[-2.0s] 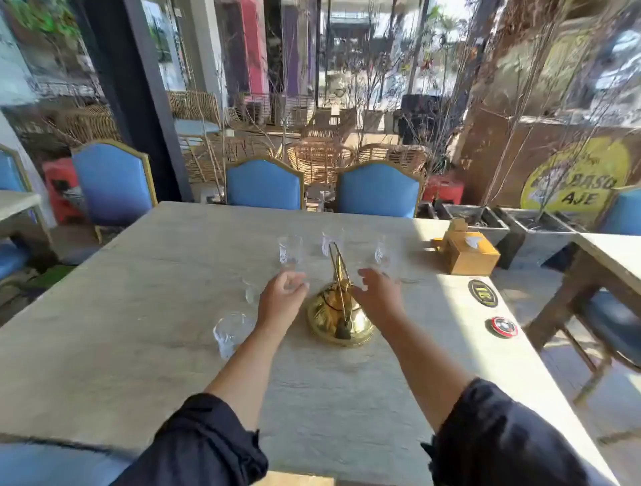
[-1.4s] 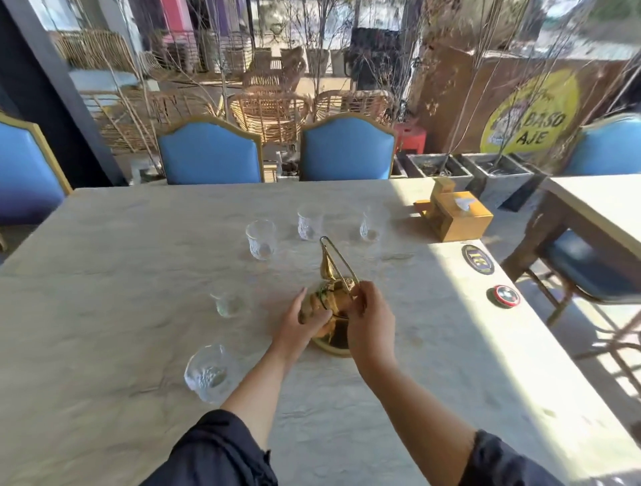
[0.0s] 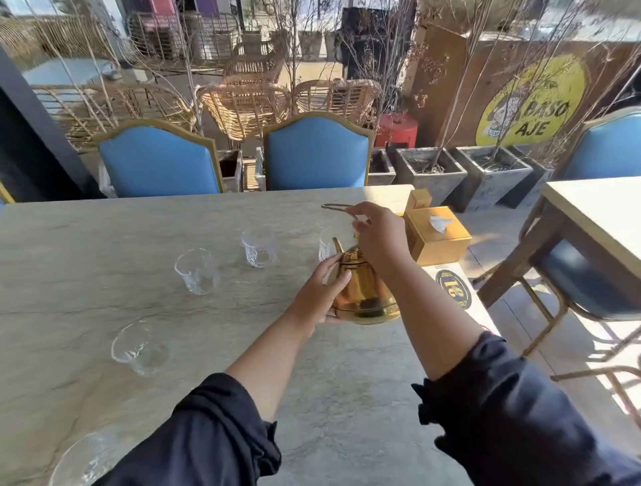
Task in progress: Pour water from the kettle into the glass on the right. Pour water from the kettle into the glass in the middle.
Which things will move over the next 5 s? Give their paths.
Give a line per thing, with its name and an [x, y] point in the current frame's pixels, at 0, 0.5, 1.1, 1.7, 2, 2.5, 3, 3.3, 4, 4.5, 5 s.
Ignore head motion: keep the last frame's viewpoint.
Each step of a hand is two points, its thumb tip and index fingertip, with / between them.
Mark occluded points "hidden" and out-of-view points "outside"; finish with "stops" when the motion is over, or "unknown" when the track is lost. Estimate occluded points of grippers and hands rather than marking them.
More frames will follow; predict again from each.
golden kettle: [365, 286] [365, 286] [366, 287] [369, 284] [369, 283] [369, 283] [362, 296] [339, 295] [286, 279] stops
left hand: [352, 268]/[346, 253] [354, 266]/[350, 254] [352, 269]/[348, 254] [354, 267]/[350, 252] [355, 266]/[349, 252] [353, 265]/[348, 251] [351, 281]/[344, 257] [327, 282]/[317, 259] [269, 264]/[261, 251] stops
right hand: [363, 223]/[351, 207] [364, 217]/[349, 203] [363, 214]/[349, 203] [360, 208]/[347, 199] [361, 207]/[347, 198] [360, 206]/[346, 197] [380, 240]/[361, 217] [347, 236]/[332, 219] [268, 209]/[251, 200] [265, 209]/[247, 200] [262, 205]/[245, 198]

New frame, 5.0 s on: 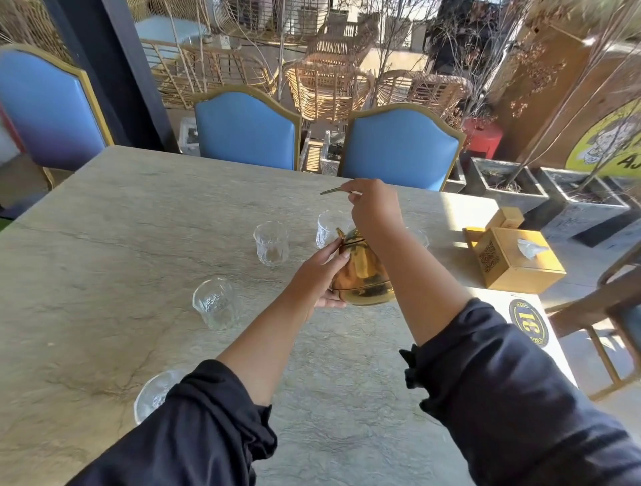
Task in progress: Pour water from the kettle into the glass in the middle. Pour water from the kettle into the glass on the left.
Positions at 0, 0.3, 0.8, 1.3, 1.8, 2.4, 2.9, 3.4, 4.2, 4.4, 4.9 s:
golden kettle: [363, 271] [365, 271] [364, 269] [366, 268] [364, 279] [328, 283] [315, 278] stops
left hand: [350, 252]/[342, 239] [351, 252]/[343, 239] [350, 251]/[343, 238] [353, 250]/[345, 237] [353, 262]/[345, 240] [317, 273]/[300, 250] [301, 265]/[288, 249] stops
right hand: [360, 193]/[343, 182] [362, 194]/[345, 182] [362, 192]/[345, 181] [364, 191]/[348, 186] [381, 220]/[364, 198] [329, 216]/[310, 205] [296, 203]/[277, 196] [292, 201]/[273, 194] [298, 199]/[276, 190] stops

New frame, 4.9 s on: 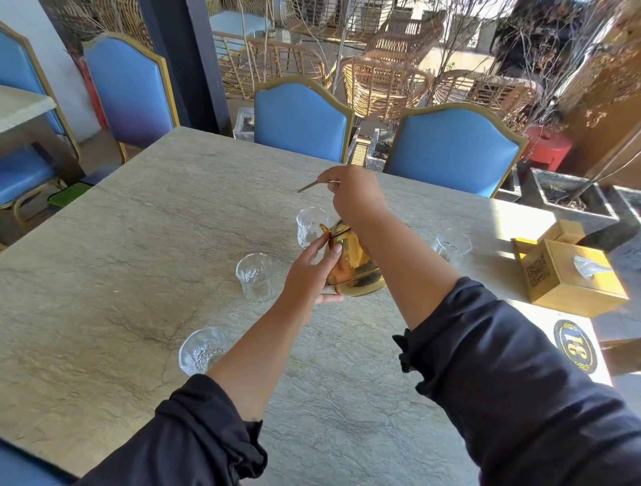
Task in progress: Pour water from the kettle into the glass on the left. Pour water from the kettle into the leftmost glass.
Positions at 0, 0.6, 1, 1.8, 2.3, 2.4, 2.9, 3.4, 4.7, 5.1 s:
golden kettle: [354, 261] [353, 266] [343, 285] [314, 324] [304, 323] [304, 322] [302, 322] [303, 321] [289, 428] [278, 439]
left hand: [340, 246]/[331, 232] [341, 250]/[329, 231] [335, 279]/[313, 245] [296, 318]/[278, 289] [290, 315]/[276, 291] [290, 315]/[275, 289] [287, 314]/[272, 292] [287, 315]/[274, 292] [276, 427]/[245, 370] [252, 462]/[239, 390]
right hand: [343, 183]/[321, 173] [353, 191]/[335, 180] [351, 224]/[334, 211] [276, 245]/[251, 243] [268, 244]/[241, 240] [266, 241]/[241, 238] [274, 245]/[237, 236] [265, 240]/[238, 236] [252, 342]/[218, 334] [219, 347]/[175, 344]

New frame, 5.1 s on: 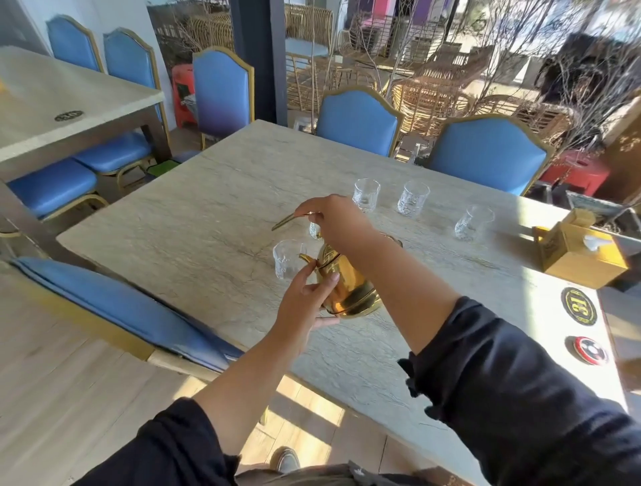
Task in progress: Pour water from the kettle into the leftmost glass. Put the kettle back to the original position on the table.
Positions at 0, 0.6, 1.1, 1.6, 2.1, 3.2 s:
golden kettle: [351, 280] [349, 278] [347, 278] [345, 278] [344, 278] [383, 285]
left hand: [340, 276]/[321, 261] [337, 274]/[321, 260] [333, 273]/[318, 261] [330, 274]/[317, 261] [328, 274]/[316, 262] [368, 276]/[355, 258]
right hand: [324, 215]/[297, 212] [322, 212]/[294, 209] [319, 211]/[291, 209] [316, 211]/[286, 208] [312, 210]/[285, 207] [398, 248]/[406, 254]

